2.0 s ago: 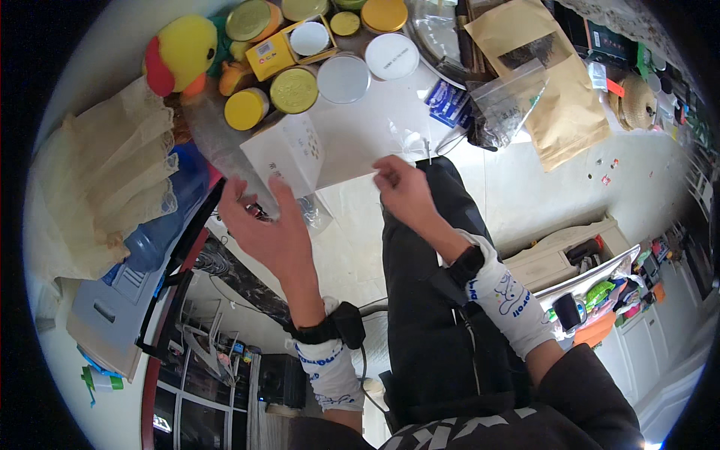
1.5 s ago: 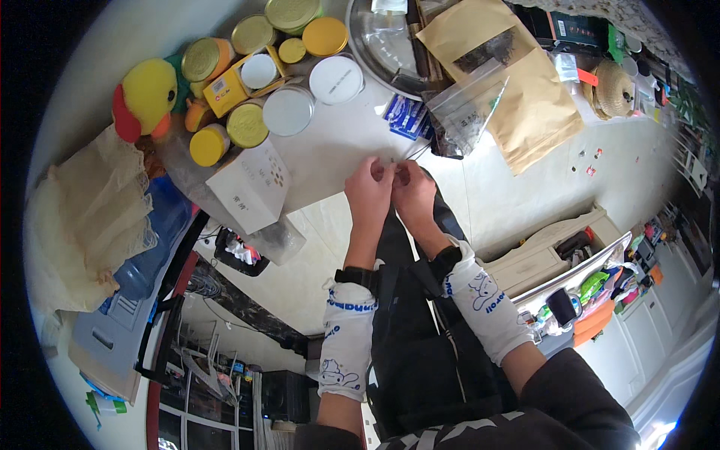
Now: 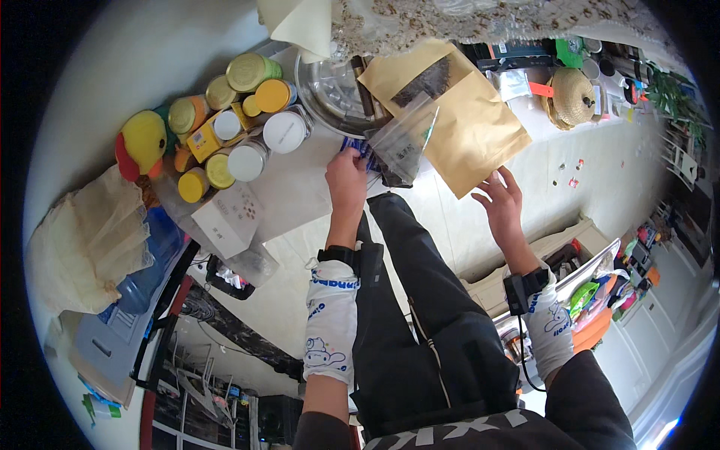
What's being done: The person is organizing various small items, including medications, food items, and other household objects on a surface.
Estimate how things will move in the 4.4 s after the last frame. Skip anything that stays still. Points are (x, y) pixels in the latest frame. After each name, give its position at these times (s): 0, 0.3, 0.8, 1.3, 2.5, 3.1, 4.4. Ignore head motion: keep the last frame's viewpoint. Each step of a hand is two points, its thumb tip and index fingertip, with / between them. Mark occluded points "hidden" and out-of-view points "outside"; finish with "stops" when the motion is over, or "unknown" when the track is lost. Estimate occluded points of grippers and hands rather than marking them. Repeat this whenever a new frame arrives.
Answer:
brown kraft paper pouch: (452, 115) (454, 117) (487, 88) (435, 200) (277, 179) (272, 185) (263, 198)
clear zip bag with dark contents: (403, 141) (403, 141) (403, 141) hidden hidden hidden (383, 155)
left hand: (363, 159)/(358, 160) (343, 182)/(340, 179) (325, 260)/(324, 253) (310, 286)/(305, 268) (236, 219)/(234, 196) (218, 227)/(214, 212) (360, 159)/(353, 164)
right hand: (493, 172)/(489, 165) (492, 156)/(483, 159) (523, 92)/(510, 89) (500, 238)/(484, 221) (330, 217)/(346, 174) (341, 182)/(334, 162) (529, 244)/(526, 236)

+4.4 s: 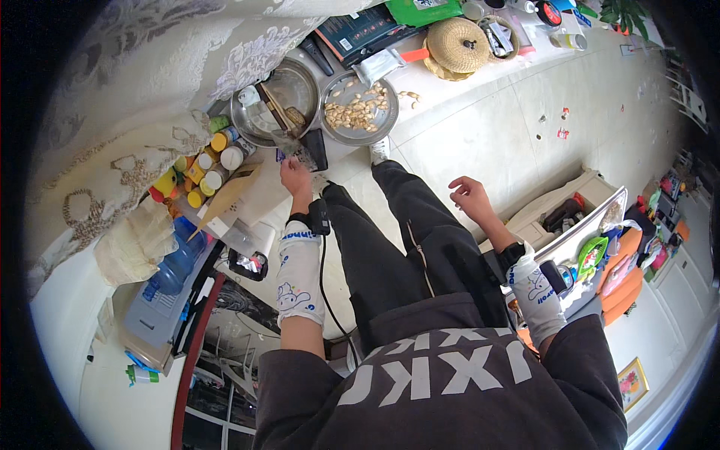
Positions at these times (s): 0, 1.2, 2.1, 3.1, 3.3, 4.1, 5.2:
clear zip bag with dark contents: (295, 153) (264, 208) (247, 239) (295, 242) (306, 249) (302, 180) (289, 77)
left hand: (296, 157)/(295, 162) (226, 202)/(233, 189) (268, 232)/(276, 215) (273, 238)/(283, 216) (279, 244)/(291, 219) (304, 192)/(310, 176) (307, 92)/(303, 85)
right hand: (451, 195)/(450, 189) (318, 160)/(304, 146) (288, 181)/(269, 162) (341, 178)/(316, 182) (355, 185)/(332, 196) (322, 156)/(318, 145) (298, 81)/(313, 66)

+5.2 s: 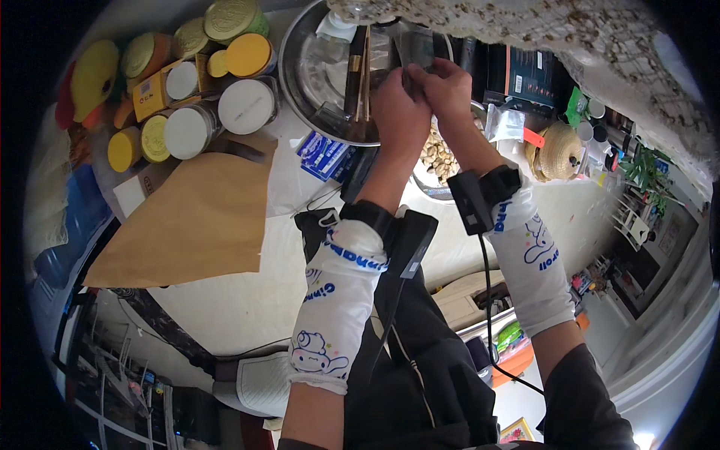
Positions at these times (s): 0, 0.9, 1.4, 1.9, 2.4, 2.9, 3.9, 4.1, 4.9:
clear zip bag with dark contents: (415, 54) (420, 75) stops
black pouch with orange stripe: (359, 172) (359, 172) (368, 171) (374, 176) (365, 195) (361, 194) (377, 232) (387, 203) (382, 40)
left hand: (418, 91)/(414, 78) (331, 214)/(327, 198) (315, 205)/(314, 191) (338, 199)/(330, 179) (358, 204)/(347, 173) (328, 189)/(364, 171) (362, 204)/(378, 218) (394, 210)/(382, 199) (399, 63)/(373, 64)
right hand: (408, 66)/(428, 64) (399, 195)/(404, 195) (349, 180)/(392, 168) (355, 190)/(375, 185) (365, 235)/(380, 202) (377, 238)/(388, 187) (388, 224)/(391, 216) (389, 190)/(396, 188) (412, 59)/(406, 41)

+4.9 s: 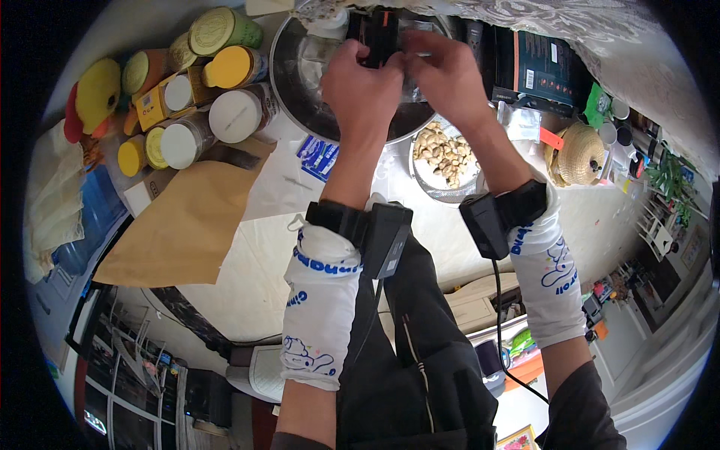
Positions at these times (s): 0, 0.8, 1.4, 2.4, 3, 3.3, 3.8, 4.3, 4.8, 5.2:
black pouch with orange stripe: (377, 36) (388, 35) (387, 59) stops
stack of blue cards: (317, 157) (317, 157) (317, 157) (317, 157) (317, 157) (317, 157) (317, 157) (317, 157) (317, 157) (332, 159)
thin metal pick: hidden hidden hidden (325, 182) (341, 130) (336, 84) (341, 62) hidden hidden hidden
left hand: (400, 59)/(374, 60) (413, 59)/(380, 59) (344, 153)/(332, 146) (308, 180)/(310, 179) (334, 149)/(332, 143) (335, 94)/(331, 88) (339, 70)/(333, 69) (329, 127)/(326, 116) (300, 159)/(294, 143) (316, 158)/(306, 143)
right hand: (412, 54)/(408, 35) (412, 75)/(407, 53) (420, 166)/(418, 146) (352, 201)/(348, 193) (344, 139)/(345, 139) (381, 161)/(373, 155) (389, 193)/(382, 188) (384, 198)/(379, 191) (381, 198)/(374, 190) (375, 178)/(372, 163)

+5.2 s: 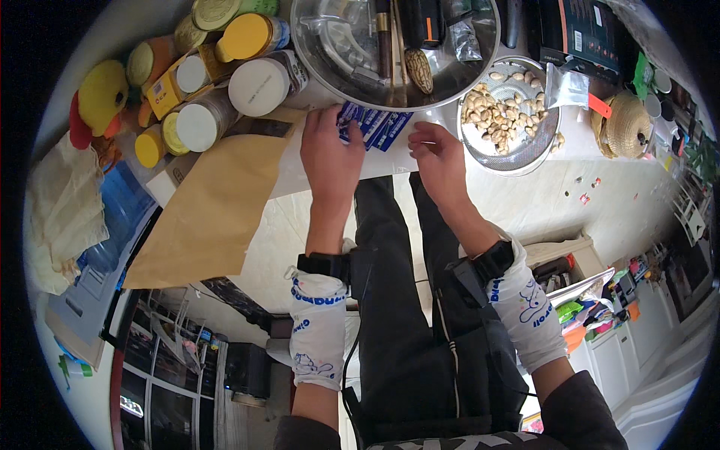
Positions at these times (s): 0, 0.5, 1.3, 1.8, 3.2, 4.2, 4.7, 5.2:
stack of blue cards: (375, 126) (378, 123) (400, 140) (400, 131) (402, 126) (410, 133) (352, 46) (353, 42)
left hand: (355, 126)/(342, 111) (388, 138)/(354, 108) (374, 156)/(376, 142) (382, 138)/(378, 127) (373, 133)/(369, 127) (381, 156)/(374, 138) (387, 177)/(386, 159) (366, 181)/(369, 171)
right hand: (419, 145)/(415, 129) (397, 142)/(399, 120) (415, 140)/(418, 148) (416, 130)/(421, 121) (423, 130)/(430, 125) (444, 144)/(444, 136) (387, 49)/(388, 49) (385, 48)/(398, 50)

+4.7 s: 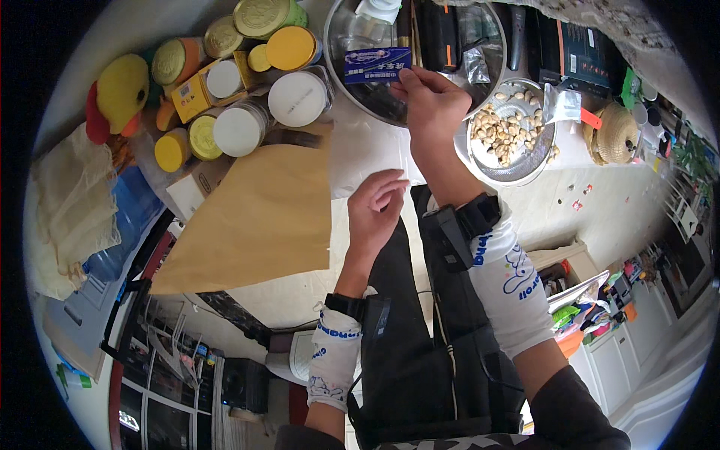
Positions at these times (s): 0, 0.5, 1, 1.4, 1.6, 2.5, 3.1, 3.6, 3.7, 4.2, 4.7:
pumpkin seed: hidden hidden hidden hidden (564, 154) (546, 144) (559, 143) (512, 125) (504, 120) hidden hidden
left hand: (401, 189)/(401, 173) (382, 193)/(385, 184) (384, 189)/(389, 183) (431, 188)/(435, 185) (460, 195)/(464, 190) (501, 192)/(498, 188) (483, 196)/(483, 190) (474, 197)/(473, 192) stops
right hand: (407, 70)/(406, 69) (403, 68)/(414, 70) (439, 94)/(437, 85) (507, 175)/(507, 167) (538, 194)/(540, 186) (538, 147)/(543, 136) (555, 144)/(555, 141) (510, 131)/(509, 120) (504, 125)/(503, 115) (525, 143)/(524, 129) (546, 166)/(560, 144)

